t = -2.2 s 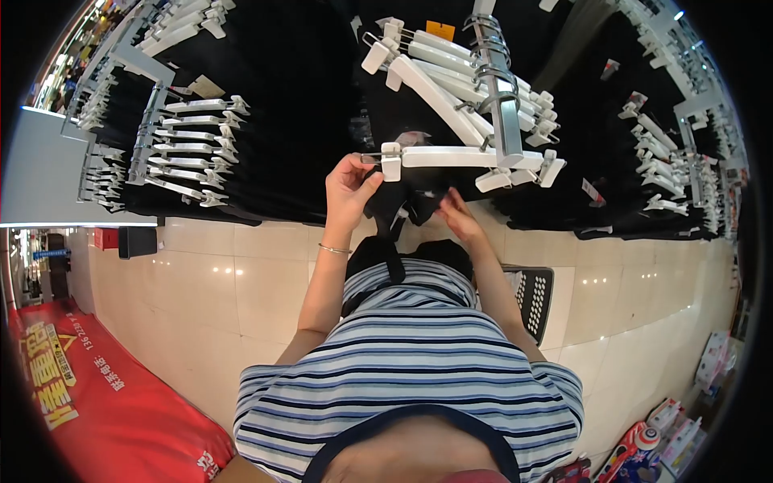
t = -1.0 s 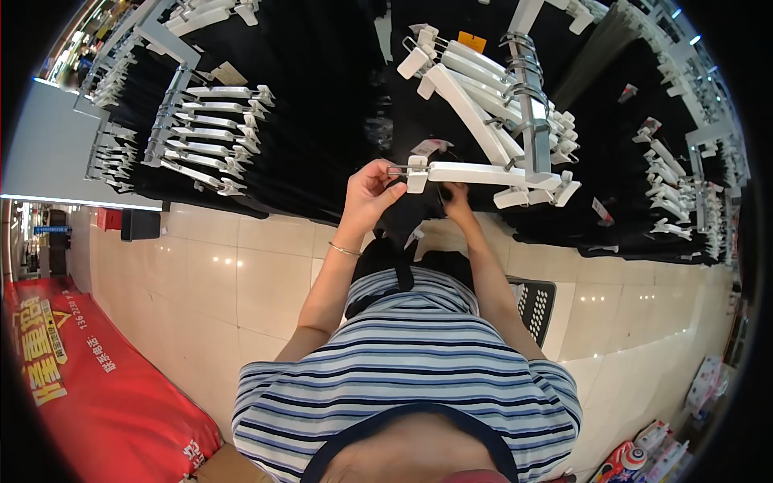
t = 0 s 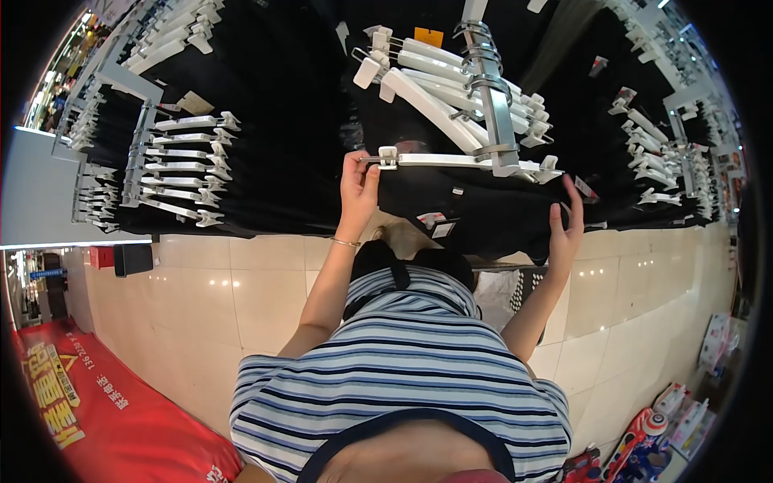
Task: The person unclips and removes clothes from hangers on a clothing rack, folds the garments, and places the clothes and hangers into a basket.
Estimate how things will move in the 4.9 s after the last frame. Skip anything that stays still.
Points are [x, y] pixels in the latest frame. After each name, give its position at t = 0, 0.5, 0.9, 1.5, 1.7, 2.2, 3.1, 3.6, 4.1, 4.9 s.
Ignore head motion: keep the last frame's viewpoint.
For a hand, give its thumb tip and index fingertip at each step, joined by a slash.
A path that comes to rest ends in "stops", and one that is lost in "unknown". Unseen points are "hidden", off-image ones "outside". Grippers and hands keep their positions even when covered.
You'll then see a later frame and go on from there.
black trousers: [465, 211] [465, 217] [463, 210] [465, 202] [465, 195] [469, 207] [472, 220] [488, 251] [485, 258] [495, 249]
white clip hanger: [465, 161] [481, 181] [484, 164] stops
left hand: [379, 165]/[371, 157] [417, 206]/[411, 183] [388, 172]/[385, 167] [397, 178]/[377, 164] [497, 244]/[503, 233] [521, 249]/[524, 237] [531, 263]/[530, 248] [519, 235]/[527, 233] [514, 249]/[515, 250] [517, 231]/[542, 238]
right hand: [558, 200]/[567, 180] [528, 200]/[526, 191] [544, 215]/[545, 212] [534, 208]/[533, 203] [534, 210]/[533, 206] [542, 243]/[544, 236] [513, 265]/[521, 263] [518, 281]/[523, 277] [515, 275]/[519, 271] [517, 275]/[521, 271]

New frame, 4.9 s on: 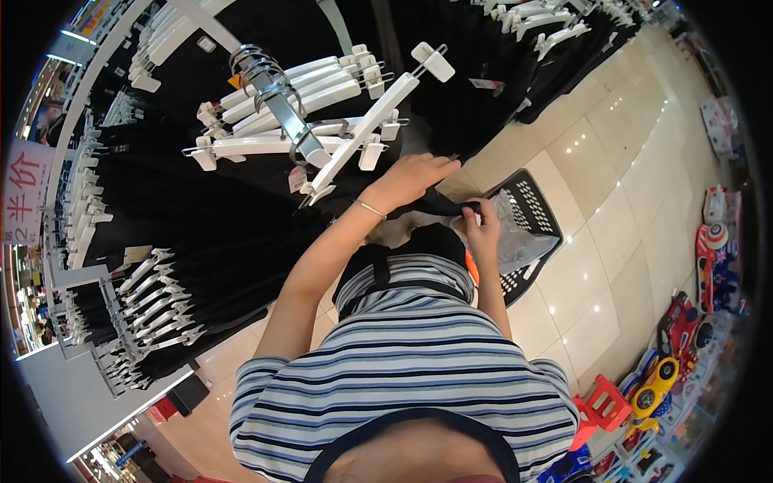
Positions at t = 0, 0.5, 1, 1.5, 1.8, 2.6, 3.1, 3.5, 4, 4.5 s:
black trousers: [423, 205] [422, 212] [421, 194] [439, 197] [433, 189] [406, 195] [403, 195] [401, 200] [388, 201] [393, 192]
white clip hanger: [372, 121] [372, 121] [372, 121] [364, 144] [366, 145] [348, 163] [345, 167] [340, 170] stops
left hand: [428, 176]/[456, 164] [446, 190]/[459, 178] [390, 194]/[384, 184] [455, 93]/[461, 71] [463, 71]/[443, 77] [453, 130]/[437, 112] [455, 141]/[451, 121] [441, 166]/[430, 155] [434, 159]/[425, 151] [446, 135]/[432, 118]
right hand: [465, 211]/[466, 205] [470, 195]/[470, 192] [486, 174]/[487, 168] [486, 162]/[488, 149] [490, 165]/[493, 153] [465, 169]/[464, 158] [468, 156]/[466, 152] [464, 150]/[461, 147] [445, 162]/[448, 154] [446, 157]/[446, 155]

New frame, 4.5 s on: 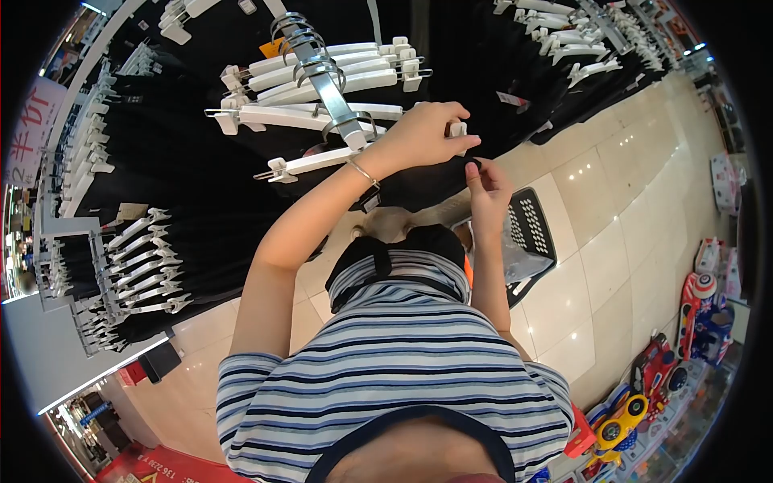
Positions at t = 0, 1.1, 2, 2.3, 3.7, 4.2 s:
black trousers: [411, 188] [409, 202] [390, 186] [364, 185] [292, 219] [297, 221]
white clip hanger: [359, 153] [364, 156] [375, 151] [360, 152] [318, 169] [329, 162]
left hand: [477, 142]/[465, 123] [476, 155]/[470, 143] [314, 185]/[299, 178] [280, 187]/[267, 176] [254, 197]/[250, 198] [261, 194]/[253, 188]
right hand: [469, 164]/[469, 162] [466, 177]/[464, 172] [475, 158]/[473, 151] [463, 145]/[461, 141] [257, 192]/[246, 177] [257, 183]/[251, 167]

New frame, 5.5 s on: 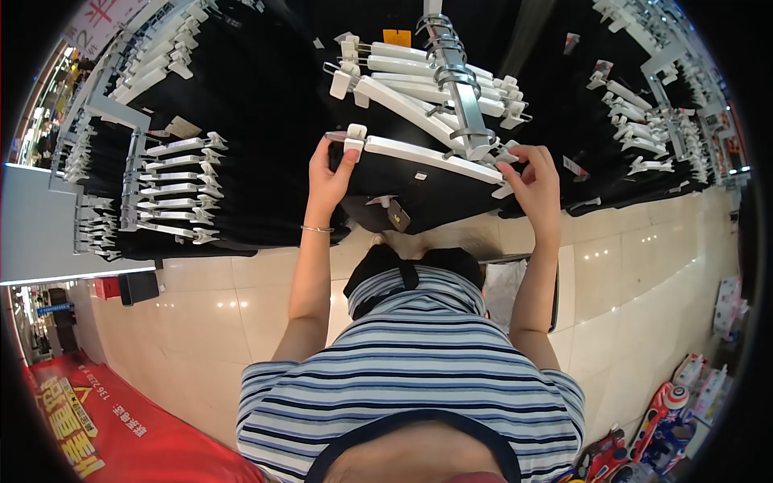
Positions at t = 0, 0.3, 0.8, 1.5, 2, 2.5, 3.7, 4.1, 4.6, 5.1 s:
empty white clip hanger: [417, 117] [418, 114] [419, 110] [422, 110] [423, 123] [425, 133] [433, 131] [439, 126] [545, 155] [580, 209]
left hand: [359, 149]/[350, 138] [355, 159]/[349, 147] [349, 174]/[331, 153] [356, 186]/[343, 183] [337, 175]/[318, 168] [348, 174]/[329, 162] [357, 172]/[337, 161] [374, 178]/[364, 166] [362, 198]/[345, 196] [368, 196]/[356, 189]
right hand: [503, 167]/[514, 155] [476, 163]/[490, 153] [499, 144]/[500, 138] [497, 144]/[499, 139] [501, 157]/[502, 148] [499, 169]/[504, 163] [526, 157]/[521, 159] [533, 161]/[529, 159] [618, 193]/[613, 188] [640, 252]/[630, 245]

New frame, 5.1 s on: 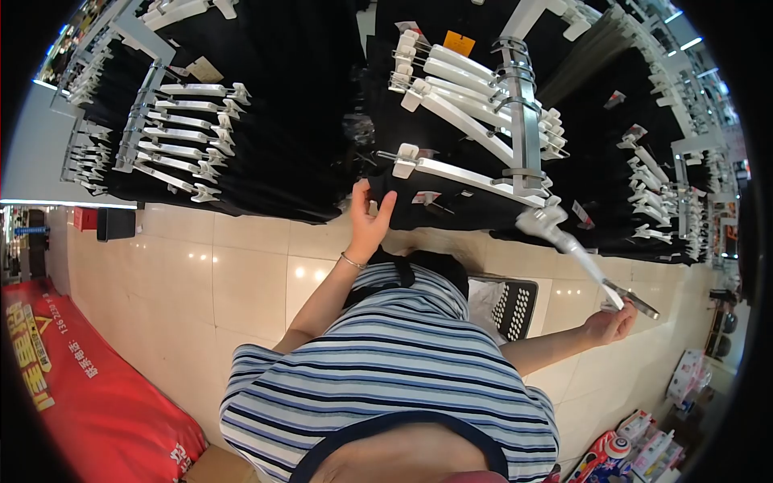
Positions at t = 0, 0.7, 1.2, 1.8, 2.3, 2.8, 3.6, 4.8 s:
black trousers: [453, 208] [457, 208] [458, 179] [447, 200] [408, 193] [432, 196] [436, 200] [425, 199]
white clip hanger: [477, 180] [475, 183] [478, 149] [475, 152] [482, 153] [494, 163] [497, 170] [492, 172]
empty white clip hanger: [586, 260] [460, 235] [473, 209] [479, 185] [499, 193] stops
left hand: [392, 195]/[380, 184] [410, 180]/[401, 164] [416, 133]/[401, 128] [393, 163]/[369, 145] [395, 157]/[369, 141] [394, 162]/[377, 149] [387, 159]/[381, 153] [377, 153]/[374, 148]
right hand: [629, 314]/[621, 305] [552, 223]/[542, 224] [560, 212]/[547, 213] [559, 204]/[566, 205] [411, 136]/[409, 115] [406, 141]/[416, 122] [405, 152]/[417, 134] [401, 152]/[413, 133]

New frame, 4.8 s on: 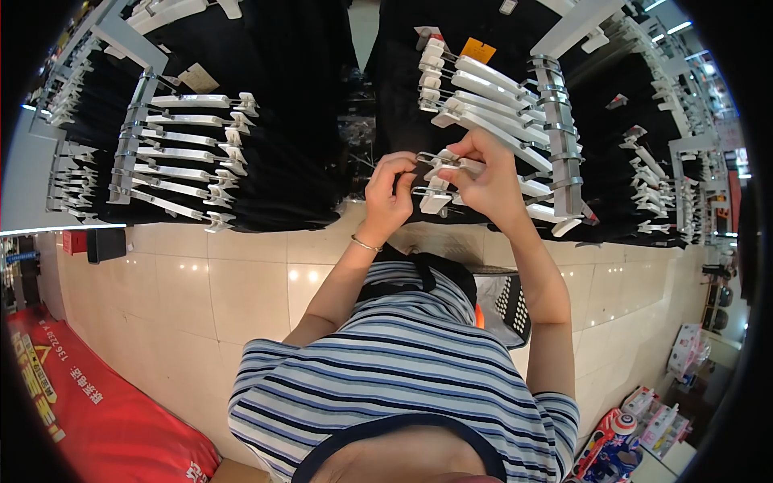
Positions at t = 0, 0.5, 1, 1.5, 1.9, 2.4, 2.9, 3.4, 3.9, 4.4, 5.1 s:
black trousers: [459, 215] [462, 213] [462, 213] [457, 215] [461, 222] [476, 202] [476, 214] [466, 210] [462, 207] [462, 212] [434, 207]
white clip hanger: [522, 186] [522, 185] [522, 182] [517, 183] [513, 183] [498, 170] [496, 171] [495, 148] [486, 159] stops
empty white clip hanger: [531, 211] [531, 211] [531, 211] [531, 211] [531, 211] [531, 211] [514, 207] [499, 196] [487, 180] stops
left hand: [413, 171]/[411, 167] [419, 171]/[415, 166] [421, 176]/[418, 164] [417, 174]/[414, 164] [423, 176]/[415, 164] [427, 159]/[417, 147] [443, 167]/[434, 153] [442, 135]/[427, 127] [416, 163]/[411, 150] [425, 193]/[424, 174] [394, 206]/[378, 208]
right hand: [444, 173]/[457, 153] [446, 172]/[456, 153] [441, 168]/[453, 145] [445, 167]/[453, 148] [444, 171]/[451, 144] [534, 243]/[546, 236] [548, 216]/[565, 207] [543, 211]/[554, 204] [547, 233]/[568, 233] [511, 214]/[514, 212] [468, 259]/[469, 252]

